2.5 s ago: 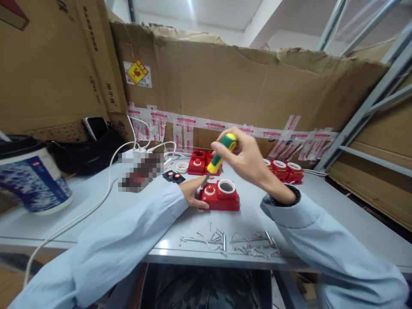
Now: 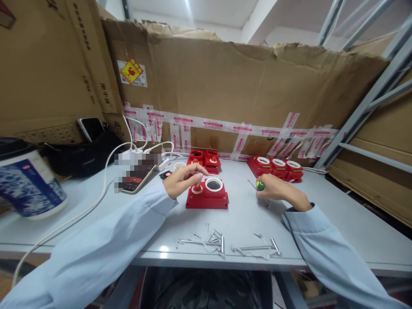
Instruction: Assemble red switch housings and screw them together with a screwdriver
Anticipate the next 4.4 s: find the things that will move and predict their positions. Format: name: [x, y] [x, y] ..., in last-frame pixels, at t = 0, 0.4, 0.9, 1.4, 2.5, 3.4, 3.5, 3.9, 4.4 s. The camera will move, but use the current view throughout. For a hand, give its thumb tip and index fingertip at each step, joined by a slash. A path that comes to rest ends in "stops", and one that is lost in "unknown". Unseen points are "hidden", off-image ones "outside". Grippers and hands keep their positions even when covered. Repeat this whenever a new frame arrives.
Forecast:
green and yellow screwdriver: [260, 185] [255, 187] [242, 192] [245, 191] [249, 190] [241, 198] [241, 196] [243, 193] [243, 192]
small metal hammer with string: [256, 188] [252, 201] hidden hidden hidden hidden hidden hidden hidden
left hand: [205, 175]/[208, 176] [214, 188]/[222, 179] [224, 200]/[235, 184] [222, 193]/[225, 193] [226, 195]/[227, 195] [212, 206]/[216, 177] stops
right hand: [261, 193]/[262, 192] [247, 193]/[245, 191] [224, 200]/[221, 196] [227, 197]/[233, 201] [227, 196]/[226, 195] [235, 204]/[231, 204] [234, 201]/[231, 202] [232, 198]/[231, 199] [229, 196]/[231, 200]

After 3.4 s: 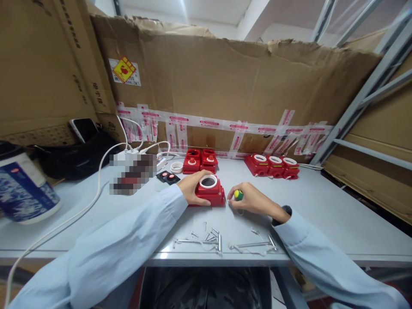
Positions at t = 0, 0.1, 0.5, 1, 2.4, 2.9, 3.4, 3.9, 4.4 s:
green and yellow screwdriver: [238, 196] [238, 194] [240, 191] [240, 190] [259, 181] [259, 182] [260, 181] [261, 182] [265, 183]
left hand: [210, 204]/[213, 175] [210, 202]/[211, 174] [210, 202]/[211, 174] [210, 202]/[211, 174] [212, 202]/[211, 174] [212, 202]/[211, 174] [212, 202]/[211, 174] [212, 203]/[212, 174] [212, 214]/[213, 173]
right hand: [232, 202]/[229, 202] [231, 199]/[228, 200] [229, 196]/[228, 197] [226, 194]/[229, 198] [277, 161]/[280, 161] stops

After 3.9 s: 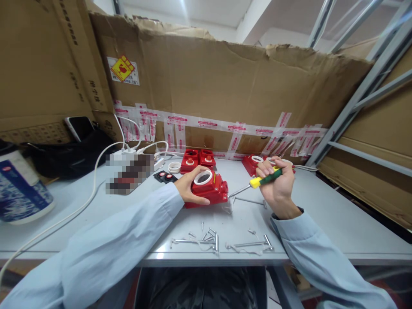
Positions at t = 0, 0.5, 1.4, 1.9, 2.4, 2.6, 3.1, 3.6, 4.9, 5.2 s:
green and yellow screwdriver: [258, 182] [261, 183] [261, 184] [249, 181] [239, 186] [246, 182] [241, 183] [243, 192] stops
red switch housing with white ring: [210, 188] [213, 189] [213, 191] [206, 188] [204, 191] [207, 194] stops
left hand: [209, 203]/[210, 174] [209, 214]/[210, 174] [210, 212]/[211, 176] [206, 202]/[208, 173] [205, 203]/[212, 175] [211, 203]/[220, 190] [213, 203]/[218, 199] stops
right hand: [275, 161]/[278, 162] [275, 162]/[278, 161] [275, 162]/[278, 162] [266, 164]/[267, 166] [253, 167]/[254, 172] [261, 163]/[261, 169] [246, 167]/[250, 171] [245, 188]/[245, 192] stops

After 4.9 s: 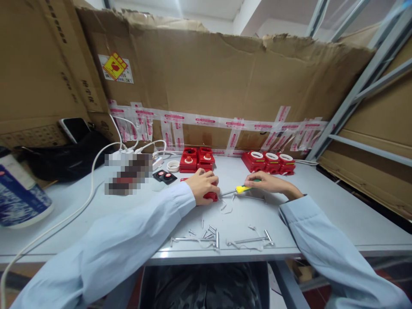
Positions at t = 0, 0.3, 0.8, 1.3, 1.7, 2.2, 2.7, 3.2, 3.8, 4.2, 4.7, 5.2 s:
green and yellow screwdriver: [242, 189] [242, 190] [241, 190] [241, 190] [240, 191] [240, 191] [240, 189] [267, 189] [247, 184] [241, 178] [251, 170] [253, 168]
red switch housing with white ring: [207, 194] [208, 194] [207, 194] [207, 194] [207, 195] [207, 194] [207, 194] [207, 193] [205, 189] [220, 196] [225, 198] [226, 197]
small metal hammer with string: [250, 197] [250, 197] [250, 197] [250, 197] [250, 197] [250, 197] [250, 197] [250, 197] [233, 198] [234, 196] hidden hidden
left hand: [212, 200]/[218, 197] [212, 200]/[217, 197] [212, 200]/[218, 196] [212, 200]/[218, 195] [212, 199]/[218, 197] [211, 199]/[217, 196] [211, 199]/[217, 197] [209, 201]/[217, 195] [209, 196]/[217, 191] [225, 203]/[233, 197] [227, 205]/[234, 199] [228, 203]/[236, 198]
right hand: [245, 185]/[246, 189] [245, 186]/[246, 190] [246, 191]/[246, 191] [245, 193]/[248, 190] [242, 194]/[245, 190] [241, 196]/[243, 191] [244, 193]/[243, 189] [267, 196]/[270, 195] [245, 192]/[250, 190] [236, 182]/[239, 183] [243, 178]/[249, 176] [245, 174]/[252, 173]

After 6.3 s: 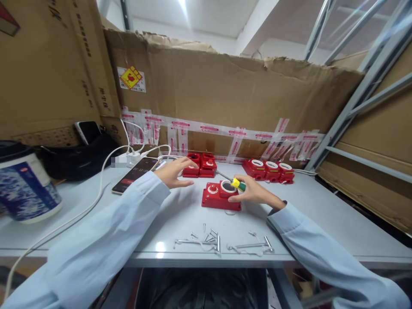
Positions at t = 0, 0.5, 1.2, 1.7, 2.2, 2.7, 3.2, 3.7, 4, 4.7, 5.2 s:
green and yellow screwdriver: [236, 183] [304, 191] [314, 185] [262, 170] [247, 180] [246, 187] [239, 193] [246, 200] stops
red switch housing with white ring: [221, 196] [283, 198] [300, 193] [303, 192] stops
red switch housing cover: [208, 162] [208, 162] [208, 162] [208, 162] [209, 163] [213, 184] [214, 198] [216, 199] [216, 198] [222, 188] [229, 173]
red switch housing base: [207, 173] [207, 173] [207, 173] [207, 173] [210, 174] [208, 199] [209, 210] [211, 207] stops
white plastic ring: [177, 169] [177, 169] [177, 169] [177, 169] [177, 169] [177, 169] [177, 169] [177, 169] [174, 170] [176, 169] [176, 160]
left hand: [192, 182]/[197, 169] [191, 185]/[195, 174] [191, 191]/[196, 180] [188, 181]/[192, 173] [203, 176]/[209, 173] [196, 194]/[205, 198] [188, 195]/[193, 201] [177, 172]/[181, 169] [176, 177]/[175, 171] [181, 173]/[179, 170] [187, 163]/[181, 160]
right hand: [229, 200]/[236, 190] [291, 201]/[296, 197] [301, 190]/[314, 192] [256, 171]/[260, 176] [245, 183]/[247, 185] [245, 191]/[249, 190] [235, 201]/[228, 184] [225, 218]/[220, 188] [226, 215]/[221, 190] [229, 202]/[233, 175] [232, 190]/[248, 159]

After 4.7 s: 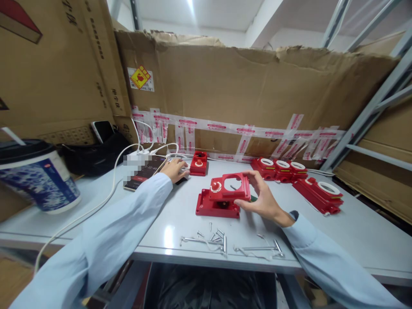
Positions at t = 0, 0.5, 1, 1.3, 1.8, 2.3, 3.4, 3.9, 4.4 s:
red switch housing cover: [229, 187] [237, 172] [240, 178] [241, 185] [238, 188] [237, 187] [232, 187] [242, 198] [242, 209]
white plastic ring: [183, 167] [183, 158] [221, 174] [229, 183] [226, 185] [225, 185] [222, 185] [228, 192] [228, 193]
left hand: [188, 172]/[186, 168] [193, 161]/[188, 159] [226, 187]/[226, 159] [234, 200]/[235, 169] [232, 207]/[233, 172] [234, 207]/[231, 172] [231, 189]/[224, 182] [235, 219]/[235, 178] [230, 215]/[240, 184]
right hand: [236, 202]/[241, 175] [240, 190]/[257, 158] [236, 196]/[251, 165] [233, 203]/[249, 170] [233, 205]/[246, 172] [233, 207]/[244, 174] [235, 204]/[232, 194] [244, 207]/[244, 166] [249, 185]/[232, 176]

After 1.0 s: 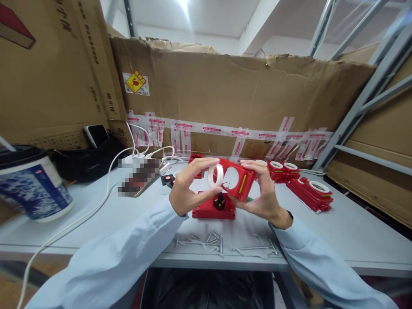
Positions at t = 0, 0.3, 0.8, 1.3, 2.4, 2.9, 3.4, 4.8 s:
red switch housing cover: [234, 179] [235, 186] [233, 188] [232, 188] [228, 188] [237, 199] [237, 209] [235, 190]
white plastic ring: [216, 176] [223, 184] [221, 187] [219, 187] [217, 186] [222, 193] [222, 193] [220, 187]
left hand: [222, 189]/[220, 161] [229, 201]/[229, 171] [227, 207]/[228, 174] [229, 207]/[226, 174] [226, 190]/[220, 184] [231, 219]/[230, 180] [225, 215]/[234, 185] [226, 202]/[227, 172]
right hand: [231, 197]/[245, 167] [229, 204]/[243, 171] [229, 206]/[240, 173] [228, 208]/[238, 175] [231, 205]/[227, 195] [239, 207]/[238, 168] [243, 186]/[227, 177] [231, 213]/[242, 170]

